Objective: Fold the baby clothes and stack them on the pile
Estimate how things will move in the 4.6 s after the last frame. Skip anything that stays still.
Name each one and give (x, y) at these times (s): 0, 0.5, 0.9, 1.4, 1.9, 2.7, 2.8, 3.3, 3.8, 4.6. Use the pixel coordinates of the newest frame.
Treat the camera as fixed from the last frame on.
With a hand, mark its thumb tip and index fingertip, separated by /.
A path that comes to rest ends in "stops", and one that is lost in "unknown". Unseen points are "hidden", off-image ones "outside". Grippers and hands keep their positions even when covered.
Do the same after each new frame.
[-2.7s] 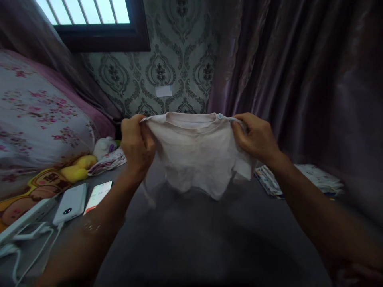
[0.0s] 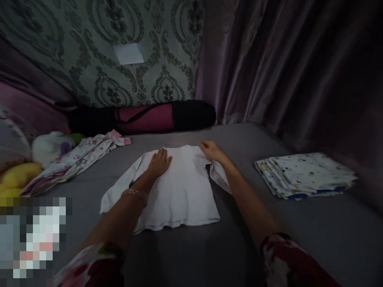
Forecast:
white long-sleeved baby shirt: (180, 186) (182, 183) (173, 182) (173, 181) (173, 180) (172, 180) (172, 180) (176, 181) (177, 183) (175, 184)
left hand: (170, 159)/(167, 151) (186, 157)/(188, 154) (203, 157)/(202, 151) (204, 157)/(203, 151) (205, 158)/(201, 151) (207, 159)/(202, 151) (209, 160)/(202, 151) (204, 161)/(199, 154) (130, 172)/(125, 169) (124, 194)/(122, 195)
right hand: (199, 147)/(198, 150) (223, 174)/(227, 173) (235, 157)/(237, 156) (251, 159)/(245, 150) (237, 157)/(233, 153) (212, 160)/(214, 154) (217, 161)/(218, 154) (229, 163)/(234, 156) (195, 159)/(198, 151) unknown

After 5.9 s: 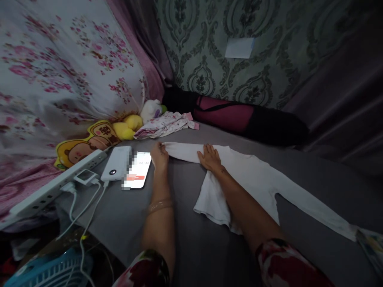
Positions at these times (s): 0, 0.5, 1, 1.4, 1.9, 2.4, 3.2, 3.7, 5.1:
white long-sleeved baby shirt: (239, 185) (241, 186) (241, 190) (240, 191) (235, 188) (234, 189) (237, 188) (241, 193) (238, 191)
left hand: (162, 146)/(164, 145) (162, 146)/(161, 141) (149, 138)/(148, 135) (152, 139)/(152, 137) (184, 147)/(185, 146) (190, 150)/(192, 148) (198, 171)/(193, 174) (208, 197)/(201, 201) (215, 169)/(210, 170)
right hand: (199, 152)/(205, 146) (198, 153)/(203, 146) (173, 153)/(181, 146) (165, 153)/(168, 146) (207, 152)/(213, 147) (229, 164)/(226, 156) (273, 235)/(275, 242) (279, 233)/(279, 231) (279, 198)/(279, 198)

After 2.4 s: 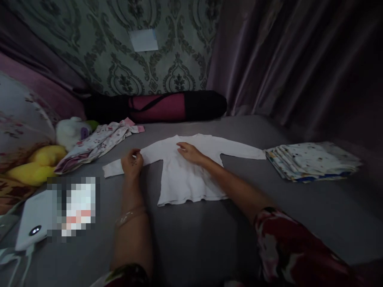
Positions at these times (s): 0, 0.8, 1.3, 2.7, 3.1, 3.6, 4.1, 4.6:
left hand: (138, 153)/(141, 151) (153, 169)/(151, 174) (169, 186)/(164, 193) (168, 159)/(163, 163) (166, 156)/(165, 158) (163, 163)/(168, 157) (159, 156)/(157, 159) (162, 155)/(156, 155)
right hand: (178, 149)/(175, 144) (225, 184)/(228, 188) (225, 180)/(227, 179) (221, 156)/(221, 156) (220, 154)/(217, 153) (223, 158)/(216, 155) stops

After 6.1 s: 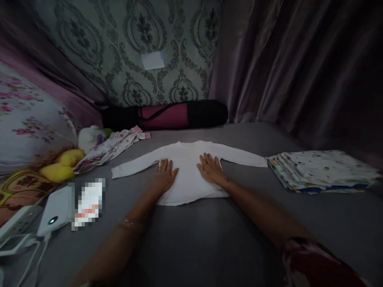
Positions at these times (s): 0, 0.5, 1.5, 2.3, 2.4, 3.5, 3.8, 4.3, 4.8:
left hand: (176, 169)/(170, 161) (178, 188)/(176, 175) (213, 172)/(213, 167) (211, 171)/(213, 166) (211, 171)/(213, 166) (222, 157)/(217, 146) (223, 160)/(217, 145) (223, 157)/(216, 146) (189, 141)/(190, 146)
right hand: (198, 164)/(201, 156) (208, 209)/(202, 191) (259, 158)/(259, 156) (230, 132)/(232, 132) unknown

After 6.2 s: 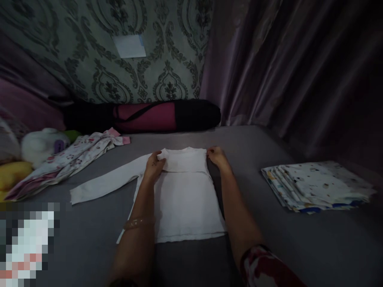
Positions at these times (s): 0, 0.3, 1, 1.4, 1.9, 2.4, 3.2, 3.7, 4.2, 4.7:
right hand: (207, 151)/(205, 152) (196, 154)/(199, 151) (191, 157)/(202, 150) (180, 161)/(186, 152) (158, 169)/(166, 158) (157, 164)/(161, 155) (160, 159)/(161, 152) (177, 159)/(181, 151) (184, 159)/(189, 149) (192, 157)/(200, 150)

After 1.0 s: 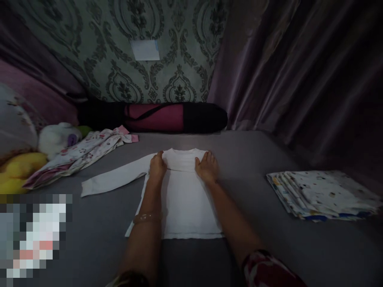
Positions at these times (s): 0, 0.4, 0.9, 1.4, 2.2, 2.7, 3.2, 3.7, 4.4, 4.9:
left hand: (162, 162)/(163, 152) (156, 157)/(157, 151) (157, 156)/(158, 152) (159, 157)/(161, 153) (163, 159)/(164, 153) (171, 158)/(174, 153) (172, 159)/(175, 155) (172, 162)/(175, 155) stops
right hand: (198, 158)/(208, 153) (187, 162)/(192, 153) (165, 168)/(172, 158) (165, 163)/(168, 155) (167, 159)/(168, 152) (183, 160)/(187, 152) (190, 160)/(195, 151) (198, 159)/(205, 152) (205, 177)/(206, 165) (199, 161)/(205, 153)

